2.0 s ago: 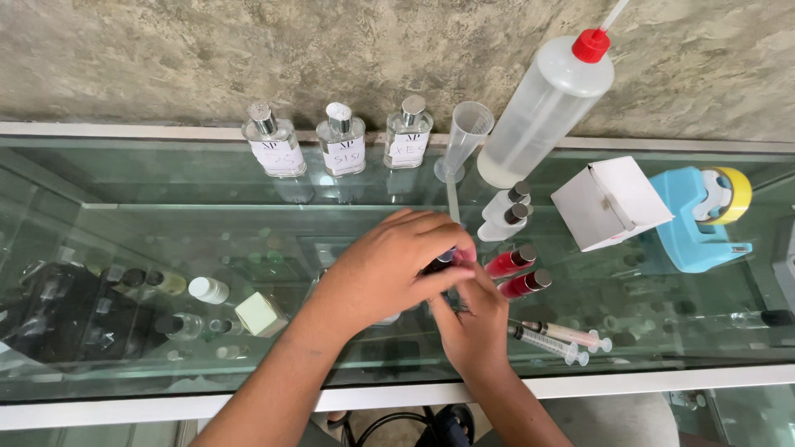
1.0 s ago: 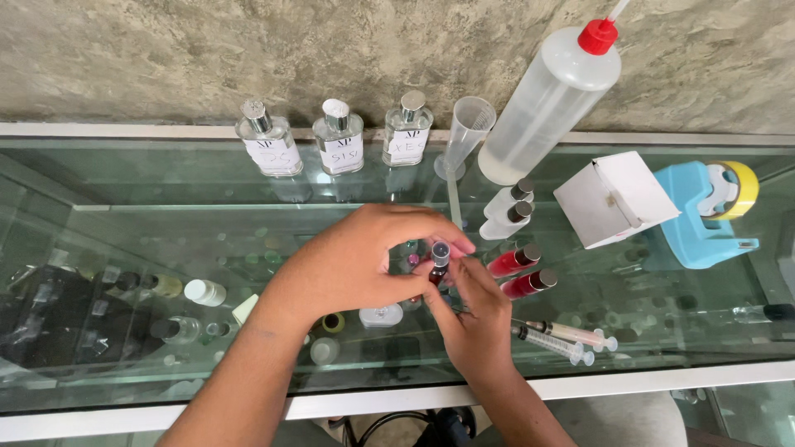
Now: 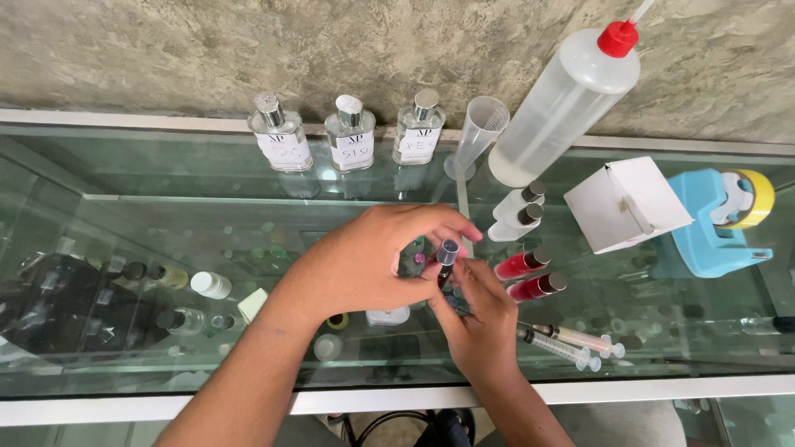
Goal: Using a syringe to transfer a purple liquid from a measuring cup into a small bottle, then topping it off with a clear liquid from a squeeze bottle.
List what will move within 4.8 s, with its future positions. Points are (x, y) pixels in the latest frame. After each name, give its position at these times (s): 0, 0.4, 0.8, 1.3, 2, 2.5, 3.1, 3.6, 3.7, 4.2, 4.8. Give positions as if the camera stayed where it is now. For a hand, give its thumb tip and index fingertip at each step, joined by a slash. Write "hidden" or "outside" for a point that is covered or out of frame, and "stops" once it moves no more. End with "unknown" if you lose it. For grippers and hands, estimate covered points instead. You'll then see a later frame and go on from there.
black spray cap with clear cover: (447, 255) (435, 252) (440, 253) (435, 253) (409, 221) (384, 215) (389, 239) stops
small dark red vial: (442, 277) (441, 277) (439, 277) (438, 274) (437, 270) (429, 273) (420, 279) stops
left hand: (431, 270)/(473, 245) (458, 276)/(431, 255) (420, 273)/(465, 255) (460, 277)/(430, 253) (422, 237)/(413, 220) (390, 229)/(409, 212) (387, 259)/(394, 234) (374, 254)/(395, 228) (362, 242)/(394, 221) (389, 232)/(407, 226) (428, 336)/(431, 306)
right hand: (431, 282)/(442, 273) (426, 285)/(433, 266) (428, 283)/(437, 264) (426, 285)/(435, 264) (423, 283)/(436, 257) (417, 286)/(424, 263) (411, 294)/(421, 258) (428, 333)/(448, 288) (456, 359)/(461, 327) (606, 347)/(594, 321) (614, 368)/(608, 351)

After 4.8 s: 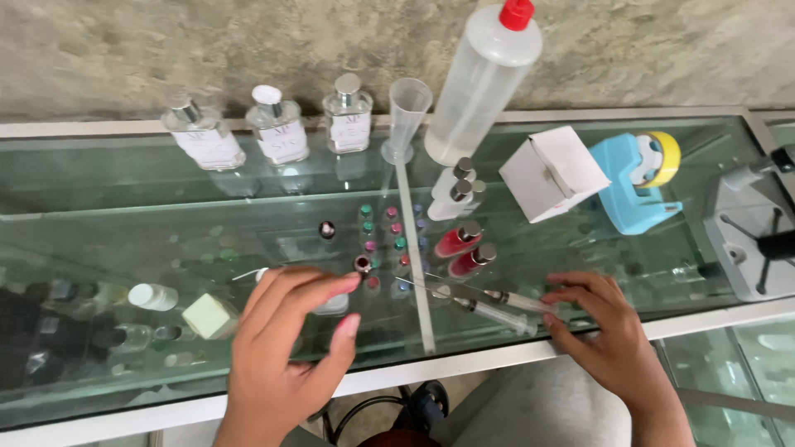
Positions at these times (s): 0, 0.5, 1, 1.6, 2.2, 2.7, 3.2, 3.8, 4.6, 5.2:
small dark red vial: (363, 266) (363, 266) (363, 266) (363, 266) (362, 266) (361, 264) (365, 265) (364, 263) (348, 268) (328, 282)
syringe with pinkish needle hub: (524, 302) (585, 292) (664, 274) (607, 208) (421, 196) (379, 198) (353, 207) (353, 208) (349, 219) (309, 278)
left hand: (353, 314)/(353, 285) (377, 296)/(372, 246) (378, 296)/(373, 250) (378, 289)/(362, 248) (360, 280)/(356, 272) (364, 281)/(357, 269) (338, 277)/(346, 293) (342, 278)/(350, 275) (347, 285)/(338, 269) (308, 342)/(292, 292)
right hand: (549, 318)/(543, 304) (602, 300)/(600, 284) (693, 275)/(667, 255) (636, 198)/(631, 163) (469, 151)/(449, 156) (402, 163)/(381, 182) (407, 156)/(398, 174) (409, 154)/(394, 175) (412, 166)/(403, 175) (435, 196)/(408, 215)

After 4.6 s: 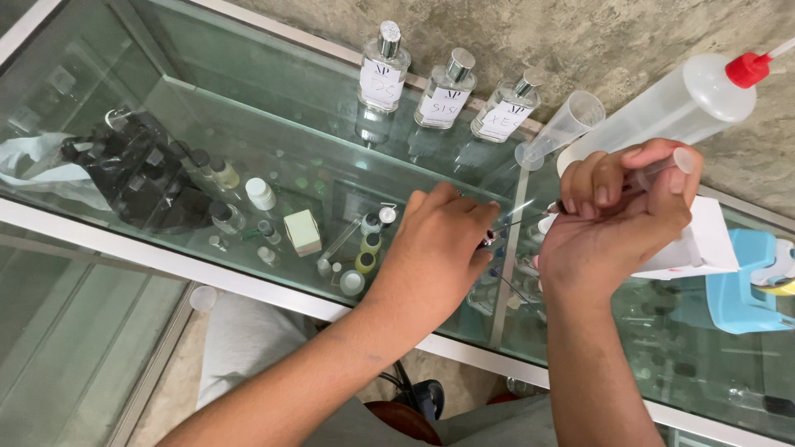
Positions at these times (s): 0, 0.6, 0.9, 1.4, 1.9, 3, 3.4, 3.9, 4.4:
syringe with pinkish needle hub: (617, 185) (626, 214) (596, 213) (520, 216) (541, 207) (526, 195) (535, 190) (540, 176) (544, 180)
small frosted oval bottle: (439, 263) (439, 263) (435, 260) (436, 262) (436, 262) (437, 260) (437, 260) (441, 265) (447, 285)
left hand: (477, 253)/(481, 235) (433, 283)/(436, 235) (425, 273)/(438, 238) (431, 274)/(437, 247) (428, 274)/(440, 244) (428, 271)/(436, 247) (429, 272)/(437, 248) (436, 273)/(442, 248) (441, 293)/(454, 267)
right hand: (662, 168)/(633, 174) (732, 197)/(654, 207) (670, 190)/(611, 205) (535, 202)/(519, 195) (564, 189)/(541, 201) (565, 177)/(529, 135) (583, 164)/(508, 215) (589, 142)/(521, 214) (578, 134)/(549, 158)

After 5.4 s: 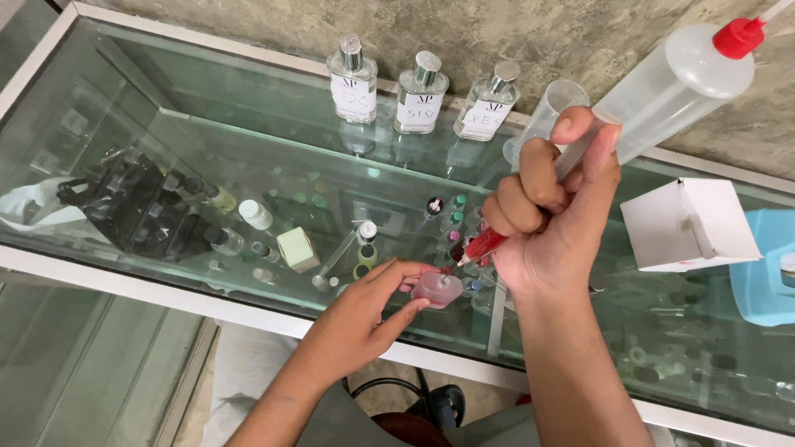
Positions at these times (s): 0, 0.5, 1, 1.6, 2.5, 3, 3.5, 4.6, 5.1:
syringe with pinkish needle hub: (532, 195) (544, 211) (518, 182) (526, 186) (537, 187) (535, 189) (528, 195) (531, 192) (524, 189)
left hand: (424, 300)/(439, 272) (421, 303)/(435, 278) (426, 307)/(438, 276) (431, 312)/(439, 280) (434, 310)/(444, 281) (435, 310)/(445, 280) (434, 312)/(443, 280) (436, 313)/(443, 282) (428, 317)/(435, 282)
right hand: (616, 138)/(558, 147) (682, 148)/(536, 178) (582, 87)/(511, 131) (578, 104)/(524, 150) (585, 115)/(536, 149) (574, 124)/(534, 148) (572, 129)/(535, 146) (569, 131)/(531, 155) (563, 132)/(530, 152)

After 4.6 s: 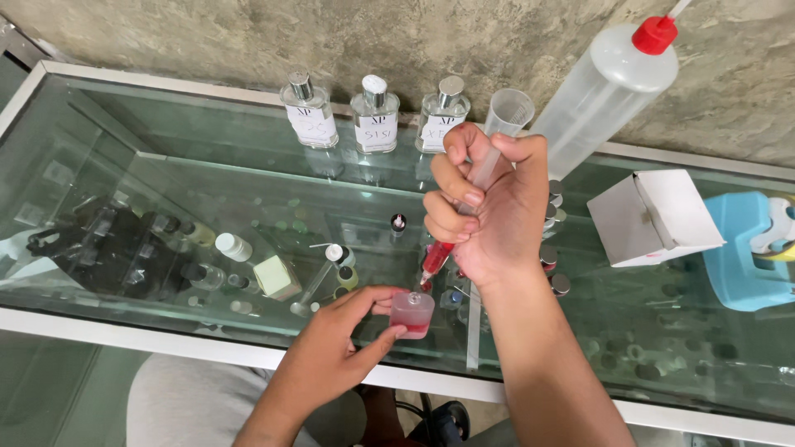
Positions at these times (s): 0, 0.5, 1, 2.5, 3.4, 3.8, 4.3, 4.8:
right hand: (494, 142)/(463, 168) (490, 143)/(463, 165) (488, 144)/(462, 163) (484, 152)/(464, 157) (478, 158)/(463, 152) (478, 158)/(465, 152) (475, 162)/(466, 147) (473, 167)/(468, 145)

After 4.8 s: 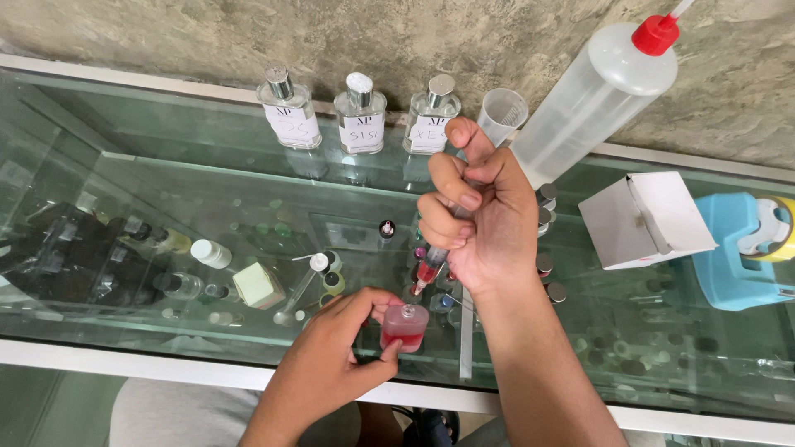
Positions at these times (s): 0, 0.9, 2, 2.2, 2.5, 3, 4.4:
syringe with pinkish needle hub: (450, 226) (449, 228) (407, 214) (409, 215) (415, 212) (423, 209) (434, 206)
right hand: (466, 176)/(461, 153) (458, 191)/(470, 152) (413, 175)/(377, 140) (413, 179)/(386, 176) (412, 170)/(404, 175) (421, 163)/(416, 171) (437, 159)/(418, 156)

